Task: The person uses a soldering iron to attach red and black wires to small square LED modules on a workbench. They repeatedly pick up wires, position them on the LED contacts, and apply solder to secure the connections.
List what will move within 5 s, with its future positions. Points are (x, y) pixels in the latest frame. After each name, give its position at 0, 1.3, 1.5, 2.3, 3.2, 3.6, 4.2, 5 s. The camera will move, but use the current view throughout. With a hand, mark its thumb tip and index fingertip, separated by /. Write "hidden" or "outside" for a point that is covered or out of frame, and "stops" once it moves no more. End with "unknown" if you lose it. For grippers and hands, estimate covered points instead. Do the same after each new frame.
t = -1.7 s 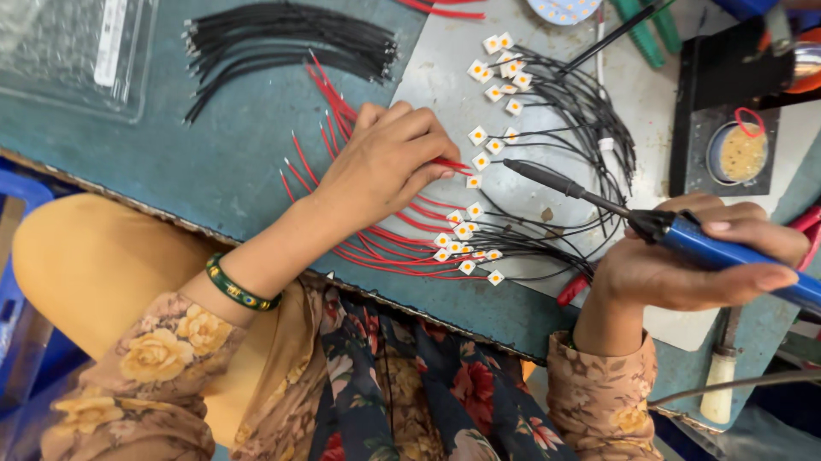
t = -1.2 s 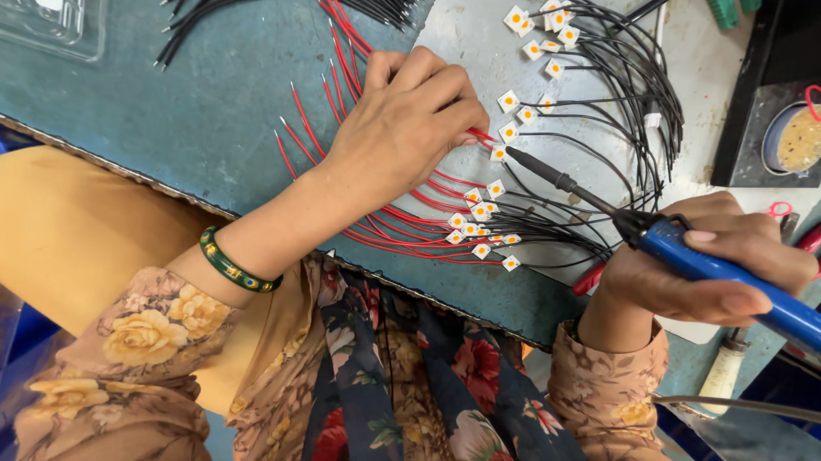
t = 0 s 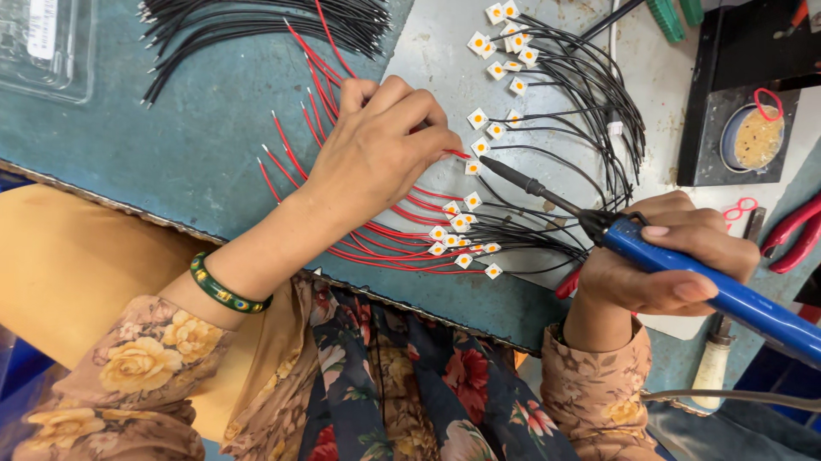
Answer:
blue soldering iron: (629, 241) (619, 235) (619, 235) (620, 234) (604, 236) (594, 239) (619, 234) (596, 244)
left hand: (444, 156)/(451, 149) (432, 151)/(445, 153) (432, 150)/(445, 152) (431, 150)/(443, 153) (425, 155)/(441, 155) stops
right hand: (710, 275)/(680, 233) (699, 263)/(674, 230) (698, 261)/(671, 231) (708, 267)/(657, 230) (677, 263)/(655, 234) (666, 272)/(651, 235) (703, 265)/(662, 235) (671, 280)/(650, 244)

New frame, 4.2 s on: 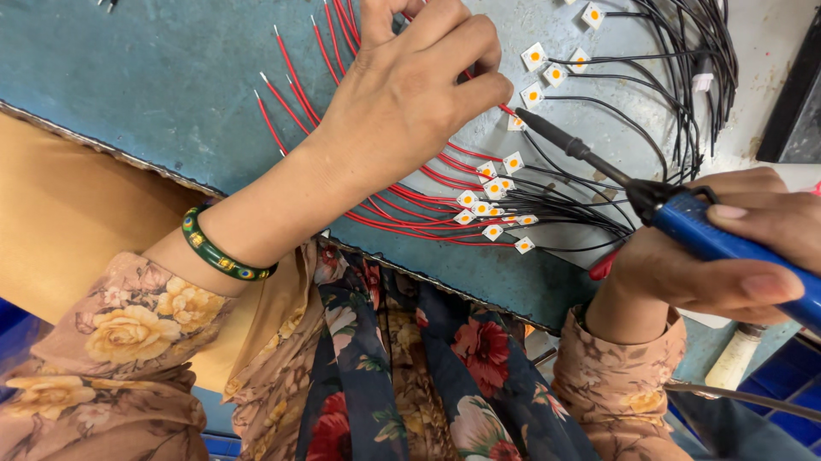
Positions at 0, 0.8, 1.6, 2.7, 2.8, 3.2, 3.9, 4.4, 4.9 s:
blue soldering iron: (682, 216) (654, 227) (678, 220) (742, 229) (745, 225) (779, 220) (771, 208) (766, 208) (755, 205)
small bunch of red wires: (502, 106) (499, 103) (503, 107) (499, 112) (502, 113) (494, 129) (499, 98) stops
square LED module with wire: (516, 123) (516, 123) (516, 123) (516, 123) (515, 128) (509, 161) stops
left hand: (461, 98)/(477, 101) (459, 94)/(476, 98) (463, 97)/(476, 102) (458, 101)/(471, 108) (462, 104)/(472, 110) (478, 135)/(490, 134) (488, 98)/(485, 93) (488, 94)/(488, 86) (492, 95)/(491, 95)
right hand: (793, 266)/(733, 222) (753, 282)/(719, 232) (795, 268)/(736, 226) (792, 249)/outside (789, 259)/outside outside/(751, 229) outside/(752, 216) outside/(783, 204) outside/(786, 197)

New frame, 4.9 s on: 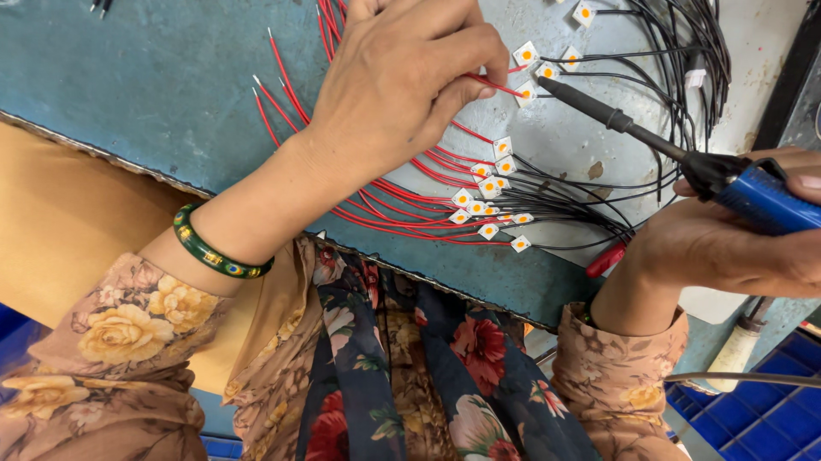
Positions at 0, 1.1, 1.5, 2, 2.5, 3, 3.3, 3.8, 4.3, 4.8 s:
blue soldering iron: (752, 193) (703, 195) (699, 196) (687, 196) (713, 211) (694, 205) (695, 207) outside outside outside
small bunch of red wires: (485, 81) (488, 79) (488, 80) (486, 76) (488, 79) (491, 79) (489, 84) (498, 60) (513, 69) (520, 71)
left hand: (479, 83)/(477, 83) (479, 82)/(475, 81) (477, 84)/(475, 82) (474, 80)/(474, 78) (477, 82)/(477, 80) (481, 80)/(481, 82) (487, 89)/(482, 85) (488, 68)/(500, 55) (511, 85)/(518, 69) (510, 84)/(522, 70)
right hand: outside/(784, 185) (812, 242)/(749, 206) (801, 244)/(745, 207) (754, 218)/(778, 231) (780, 202)/(798, 269) (767, 234)/(778, 223) (781, 206)/outside outside outside outside

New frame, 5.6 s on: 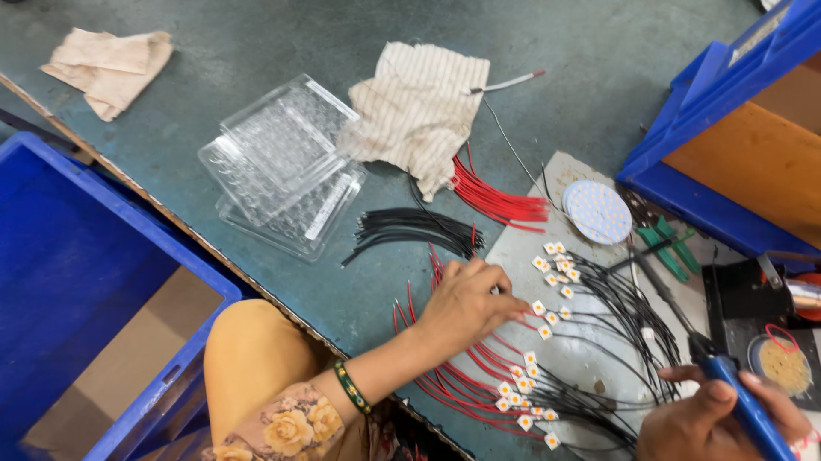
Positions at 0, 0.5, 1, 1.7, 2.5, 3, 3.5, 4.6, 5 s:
blue soldering iron: (718, 371) (726, 390) (677, 404) (626, 391) (606, 387) (617, 387) (659, 401) (691, 361) (708, 374)
small bunch of red wires: (516, 307) (512, 300) (505, 319) (505, 321) (505, 319) (504, 319) (509, 324) (513, 306) (504, 297)
left hand: (515, 321)/(525, 311) (512, 308)/(510, 299) (513, 322)/(512, 308) (503, 319)/(509, 314) (510, 322)/(508, 314) (510, 318)/(508, 312) (514, 323)/(513, 318) (505, 331)/(520, 304) (504, 310)/(511, 298)
right hand: (724, 390)/(751, 386) (759, 423)/(751, 396) (726, 436)/(709, 405) (647, 413)/(651, 391) (625, 400)/(633, 386) (642, 412)/(650, 393) (697, 434)/(697, 411) (743, 385)/(705, 367) (766, 404)/(725, 378)

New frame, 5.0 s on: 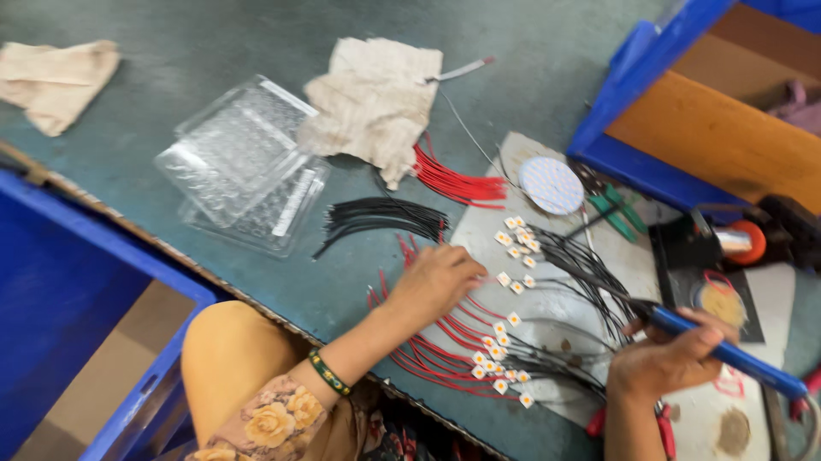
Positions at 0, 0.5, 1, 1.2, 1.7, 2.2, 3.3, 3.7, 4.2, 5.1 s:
blue soldering iron: (667, 320) (697, 309) (678, 296) (674, 292) (699, 315) (684, 322) (677, 322) (676, 321) (676, 319) (684, 329)
small bunch of red wires: (475, 277) (477, 258) (530, 268) (541, 276) (511, 290) (492, 280) (437, 236) (443, 244) (441, 245) (465, 271)
left hand: (476, 289)/(482, 276) (481, 265)/(479, 258) (525, 277)/(533, 268) (539, 283)/(543, 275) (504, 294)/(510, 285) (499, 293)/(504, 280) (467, 264)/(470, 239) (479, 270)/(441, 277) (481, 281)/(454, 278) (488, 280)/(486, 272)
right hand: (718, 336)/(684, 323) (735, 331)/(709, 309) (712, 318)/(690, 295) (704, 314)/(683, 291) (739, 338)/(709, 312) (730, 347)/(698, 322) (721, 354)/(684, 329) (720, 354)/(683, 329) (722, 354)/(684, 326) (733, 356)/(698, 330)

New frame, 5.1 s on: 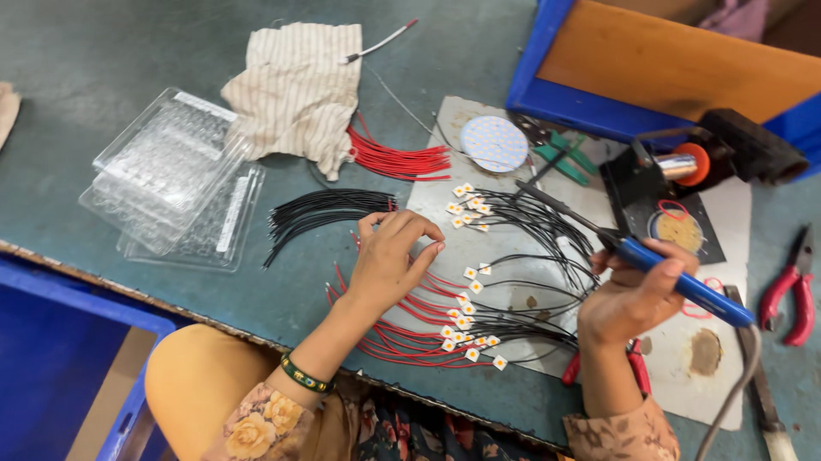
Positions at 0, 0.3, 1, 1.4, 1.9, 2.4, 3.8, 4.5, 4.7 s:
blue soldering iron: (635, 254) (636, 248) (651, 254) (646, 254) (638, 256) (631, 256) (561, 286) (542, 288) (542, 288)
small bunch of red wires: (417, 243) (463, 254) (470, 241) (457, 259) (423, 264) (448, 291) (448, 272) stops
square LED module with wire: (485, 269) (483, 265) hidden hidden (466, 249) stops
left hand: (441, 247)/(437, 240) (486, 262)/(478, 252) (500, 255)/(496, 243) (481, 274)/(480, 265) (437, 269)/(434, 262) (444, 299)/(445, 291) (451, 280)/(451, 270) stops
right hand: (681, 269)/(650, 252) (684, 263)/(656, 244) (700, 268)/(667, 251) (698, 268)/(661, 251) (687, 268)/(651, 253) (679, 266)/(644, 254) (592, 291)/(585, 279) (566, 295)/(566, 283) (566, 296)/(564, 282)

